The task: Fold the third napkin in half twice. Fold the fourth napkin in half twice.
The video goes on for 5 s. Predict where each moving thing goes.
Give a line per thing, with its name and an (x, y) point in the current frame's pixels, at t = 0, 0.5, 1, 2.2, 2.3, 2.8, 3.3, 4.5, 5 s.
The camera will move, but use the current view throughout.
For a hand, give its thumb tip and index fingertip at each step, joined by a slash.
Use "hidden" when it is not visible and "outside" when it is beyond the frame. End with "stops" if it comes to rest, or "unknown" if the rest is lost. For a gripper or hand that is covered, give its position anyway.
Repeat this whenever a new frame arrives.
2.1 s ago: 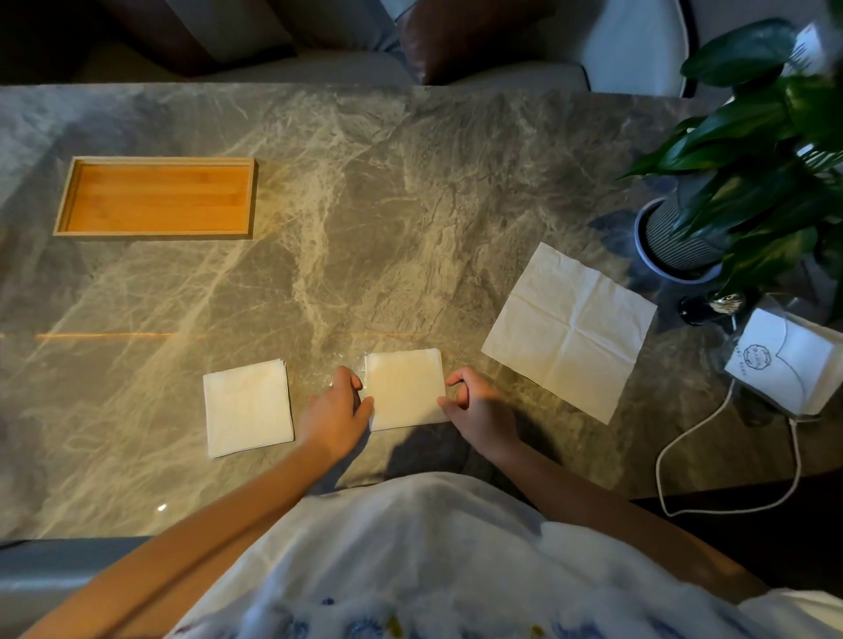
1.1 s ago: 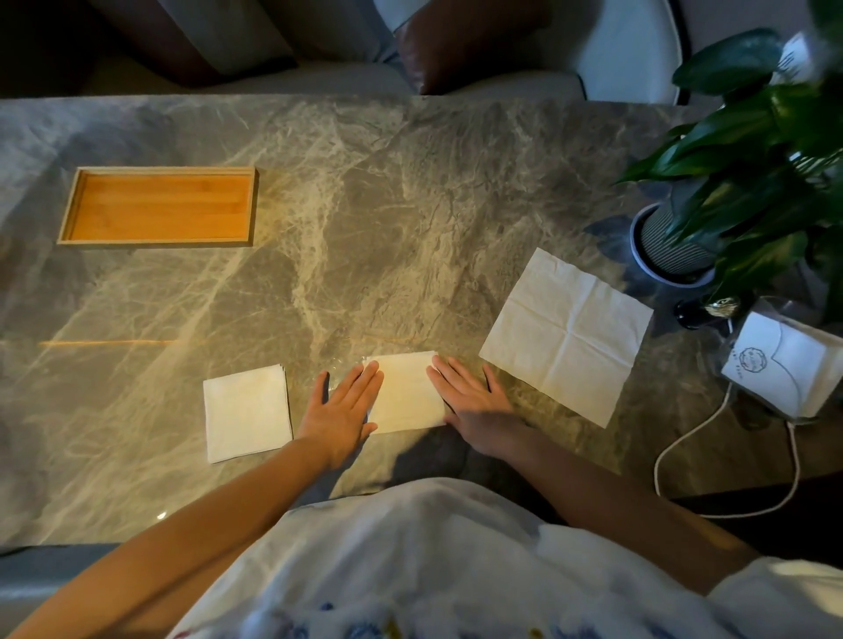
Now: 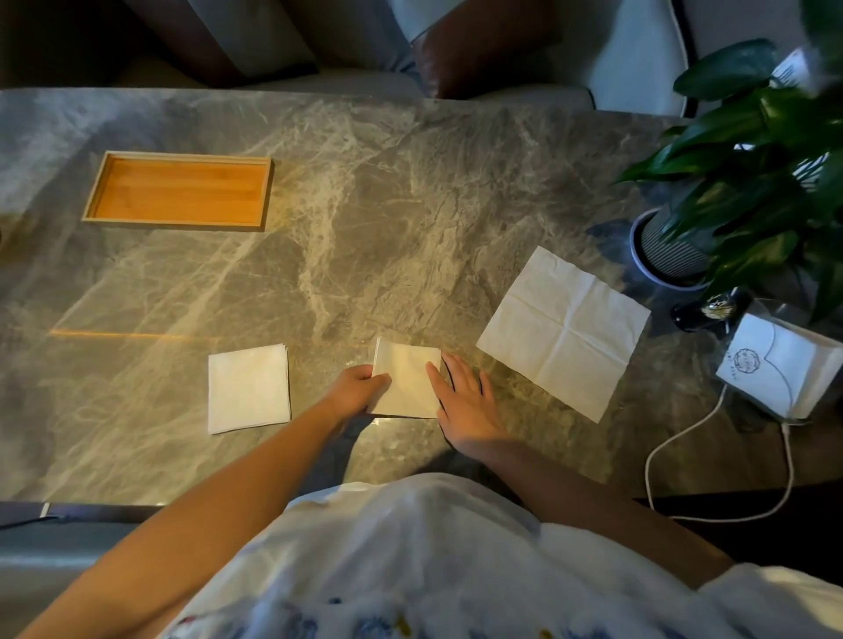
white paper napkin: (406, 379) (386, 358) (295, 374) (241, 387) (242, 387) (239, 385) (247, 388) stops
left hand: (385, 381)/(391, 382) (361, 362)/(370, 354) (272, 377)/(278, 378) (215, 402)/(202, 402) (215, 401)/(206, 398) (241, 411)/(235, 360) (249, 419)/(238, 364) (434, 394)/(422, 336) (514, 390)/(511, 335)
right hand: (442, 406)/(431, 360) (425, 359)/(428, 350) (324, 380)/(323, 375) (271, 392)/(285, 380) (272, 395)/(286, 381) (254, 409)/(246, 360) (278, 409)/(258, 360) (466, 413)/(481, 359) (573, 410)/(583, 366)

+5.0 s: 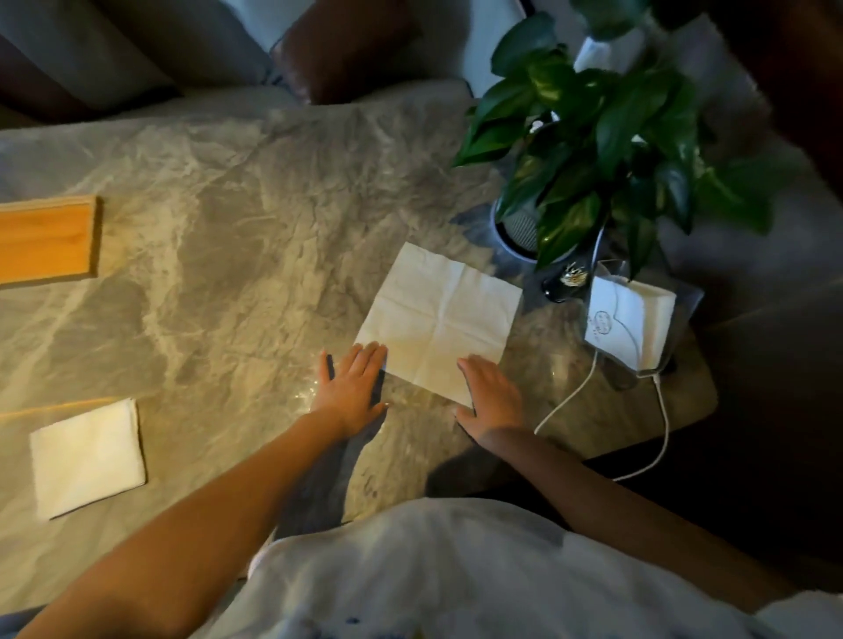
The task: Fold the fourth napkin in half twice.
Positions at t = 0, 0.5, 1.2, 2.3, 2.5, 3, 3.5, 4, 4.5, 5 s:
white paper napkin: (439, 320) (405, 338) (392, 373) (370, 384) (372, 386) (384, 364) (383, 374) (374, 377) stops
left hand: (392, 396)/(382, 340) (364, 419)/(353, 376) (331, 386)/(329, 391) (364, 423)/(362, 386) (340, 427)/(338, 386) (364, 409)/(364, 377) (347, 421)/(357, 380) (334, 400)/(346, 397) (338, 396)/(336, 402) (337, 416)/(338, 415)
right hand: (454, 403)/(459, 357) (452, 384)/(447, 381) (434, 399)/(433, 384) (385, 416)/(373, 384) (417, 411)/(401, 386) (396, 412)/(392, 392) (409, 419)/(404, 408) (389, 435)/(386, 398) (405, 397)/(406, 391) (405, 414)/(400, 404)

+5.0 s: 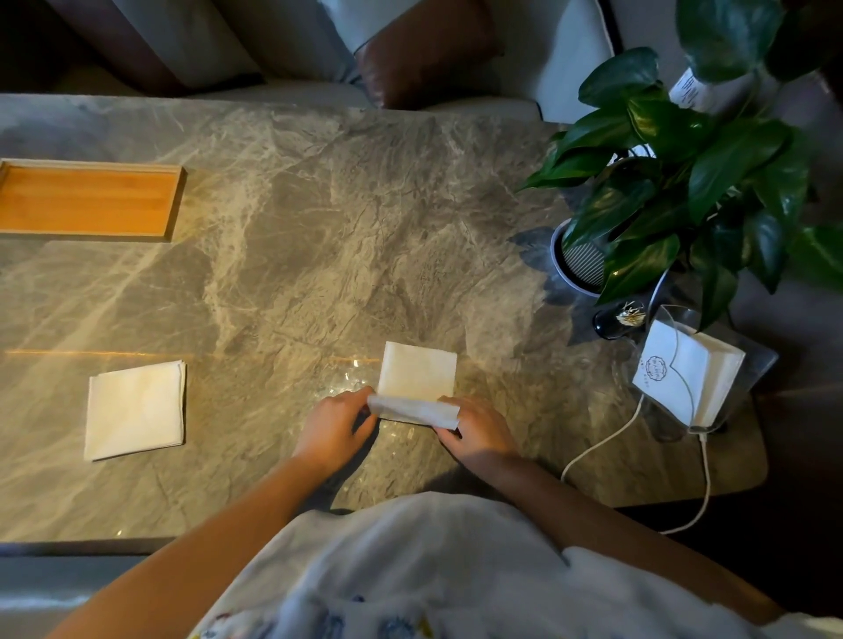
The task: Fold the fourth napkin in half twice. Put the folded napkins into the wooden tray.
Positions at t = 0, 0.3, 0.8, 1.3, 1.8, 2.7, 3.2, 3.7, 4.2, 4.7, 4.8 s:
white paper napkin: (416, 386) (416, 403) (422, 396) (422, 398) (423, 395) (419, 395) (418, 398) (420, 398) (390, 393) (273, 394) (240, 401)
left hand: (372, 414)/(373, 413) (371, 426)/(378, 419) (374, 403)/(376, 407) (376, 399)/(376, 406) (383, 404)/(379, 406) (411, 419)/(411, 372) (392, 423)/(383, 365) (401, 395)/(400, 394) (346, 405)/(364, 392) (227, 408)/(246, 393) (192, 415)/(209, 406)
right hand: (438, 425)/(434, 414) (438, 435)/(437, 427) (432, 433)/(449, 391) (440, 426)/(455, 389) (446, 417)/(457, 386) (412, 419)/(417, 368) (444, 427)/(445, 368) (444, 426)/(445, 367) (433, 429)/(438, 367) (306, 397)/(300, 401) (275, 405)/(270, 408)

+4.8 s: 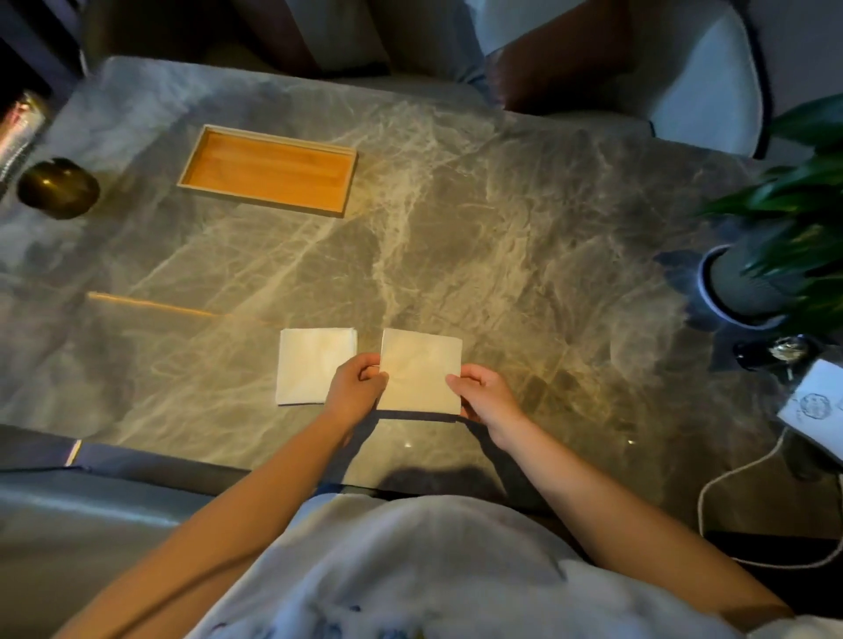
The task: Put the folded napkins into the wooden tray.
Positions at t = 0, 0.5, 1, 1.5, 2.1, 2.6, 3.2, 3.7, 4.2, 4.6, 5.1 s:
white paper napkin: (419, 373) (321, 364) (319, 362) (319, 366) (323, 366) (316, 365) (320, 364) (323, 361) (322, 345) (313, 301) (310, 212)
stack of folded white napkins: hidden hidden hidden hidden hidden hidden (318, 367) (320, 364) (321, 348) (312, 304) (309, 214)
left hand: (378, 379)/(393, 373) (276, 368)/(284, 368) (281, 366)/(282, 364) (280, 372)/(282, 363) (301, 389)/(306, 344) (290, 372)/(263, 336) (308, 373)/(312, 362) (306, 366)/(312, 358) (292, 346)/(306, 331) (284, 300)/(294, 284) (272, 210)/(286, 202)
right hand: (447, 381)/(445, 383) (354, 366)/(357, 369) (347, 364)/(356, 365) (344, 372)/(362, 356) (350, 389)/(342, 348) (340, 386)/(329, 352) (346, 391)/(331, 359) (346, 391)/(330, 358) (345, 349)/(364, 320) (343, 306)/(343, 304) (356, 223)/(337, 212)

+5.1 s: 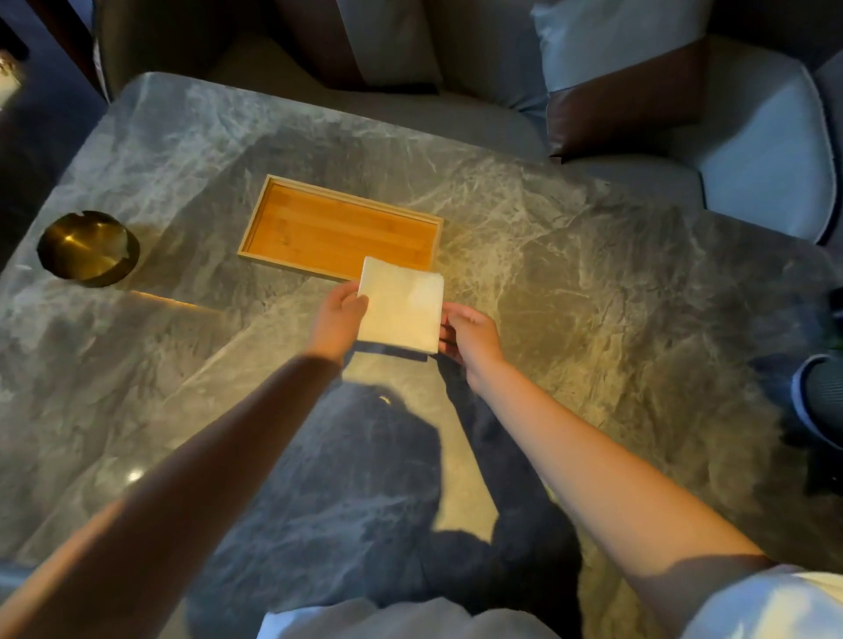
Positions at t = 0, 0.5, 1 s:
white paper napkin: (400, 306) (397, 248) (398, 247)
stack of folded white napkins: (399, 308) (396, 251) (397, 250)
left hand: (360, 304)/(371, 289) (369, 252)/(374, 235) (378, 239)/(352, 222)
right hand: (451, 321)/(431, 308) (446, 269)/(429, 247) (432, 272)/(425, 250)

